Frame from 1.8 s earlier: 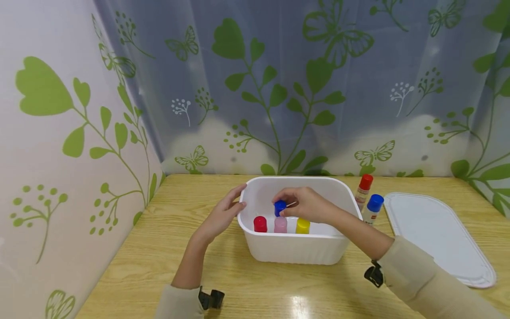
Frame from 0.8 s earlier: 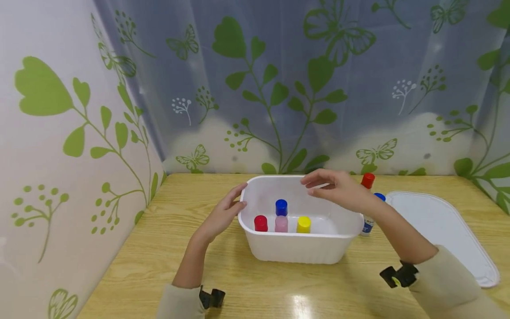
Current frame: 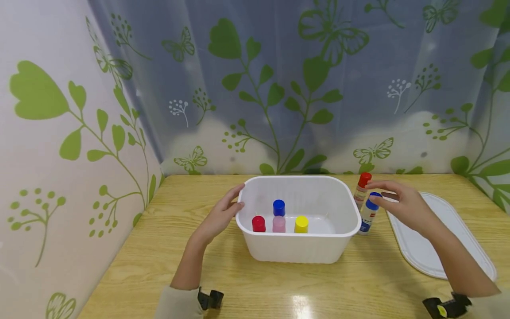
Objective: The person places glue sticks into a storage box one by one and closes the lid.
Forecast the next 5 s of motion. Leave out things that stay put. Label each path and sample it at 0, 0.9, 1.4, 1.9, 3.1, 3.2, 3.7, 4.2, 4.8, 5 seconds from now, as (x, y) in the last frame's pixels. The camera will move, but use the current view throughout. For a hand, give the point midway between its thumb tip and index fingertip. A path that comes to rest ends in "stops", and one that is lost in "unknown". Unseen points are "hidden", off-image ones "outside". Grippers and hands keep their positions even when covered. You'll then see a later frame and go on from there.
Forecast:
blue-capped glue stick: (370, 212) (369, 213) (373, 198) (375, 181) (324, 175) (320, 177) (307, 189) (301, 199) (299, 206) (298, 207)
right hand: (361, 190) (363, 195) (369, 181) (373, 162) (323, 157) (319, 159) (303, 172) (296, 185) (293, 196) (293, 196)

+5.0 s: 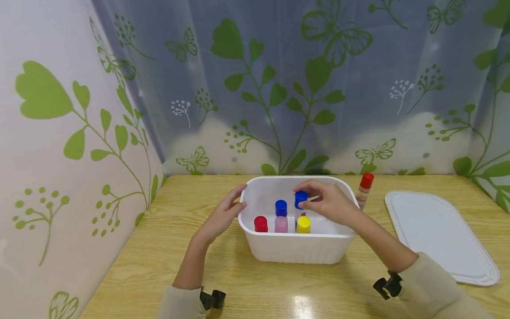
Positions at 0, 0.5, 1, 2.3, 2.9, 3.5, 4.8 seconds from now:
right hand: (295, 197) (294, 203) (295, 206) (294, 204) (297, 197) (343, 164) (365, 171)

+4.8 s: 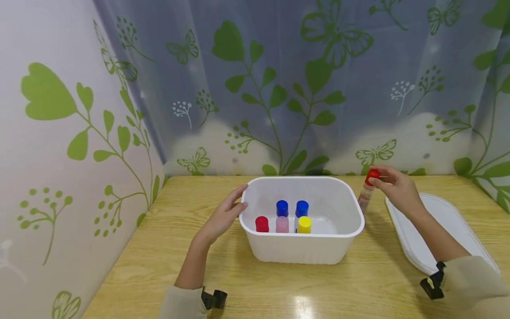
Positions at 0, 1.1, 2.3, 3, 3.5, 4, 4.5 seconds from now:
clear glue bottle with red cap: (367, 191) (372, 163) (329, 194) (323, 209) (323, 214) stops
right hand: (365, 172) (371, 144) (328, 175) (321, 190) (319, 197) (318, 202) (318, 203)

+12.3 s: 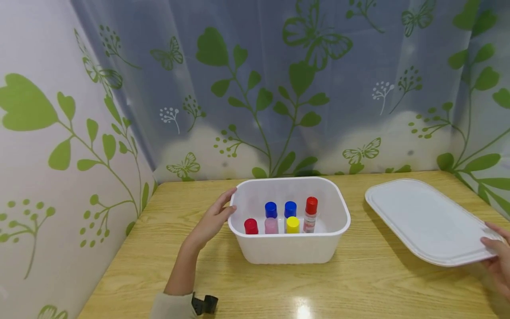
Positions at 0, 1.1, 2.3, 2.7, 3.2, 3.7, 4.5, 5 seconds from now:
white plastic box lid: hidden (400, 186) (340, 187) (327, 187) (317, 187) (314, 184) (288, 181) (288, 176)
left hand: (237, 196) (237, 196) (237, 196) (234, 181) (252, 166) (250, 174) (231, 181) (230, 179)

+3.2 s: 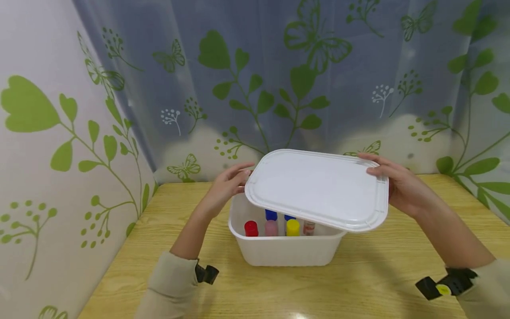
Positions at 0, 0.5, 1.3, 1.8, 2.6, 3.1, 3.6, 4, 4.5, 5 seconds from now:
white plastic box lid: (317, 190) (314, 186) (289, 183) (288, 178) (286, 164) (287, 163) (290, 172) (290, 182) (289, 196) (288, 203)
left hand: (253, 168) (250, 176) (231, 183) (231, 181) (228, 172) (226, 172) (225, 172) (231, 179) (236, 191) (238, 198)
right hand: (358, 162) (351, 159) (339, 173) (337, 168) (341, 160) (344, 167) (345, 165) (341, 173) (333, 189) (328, 197)

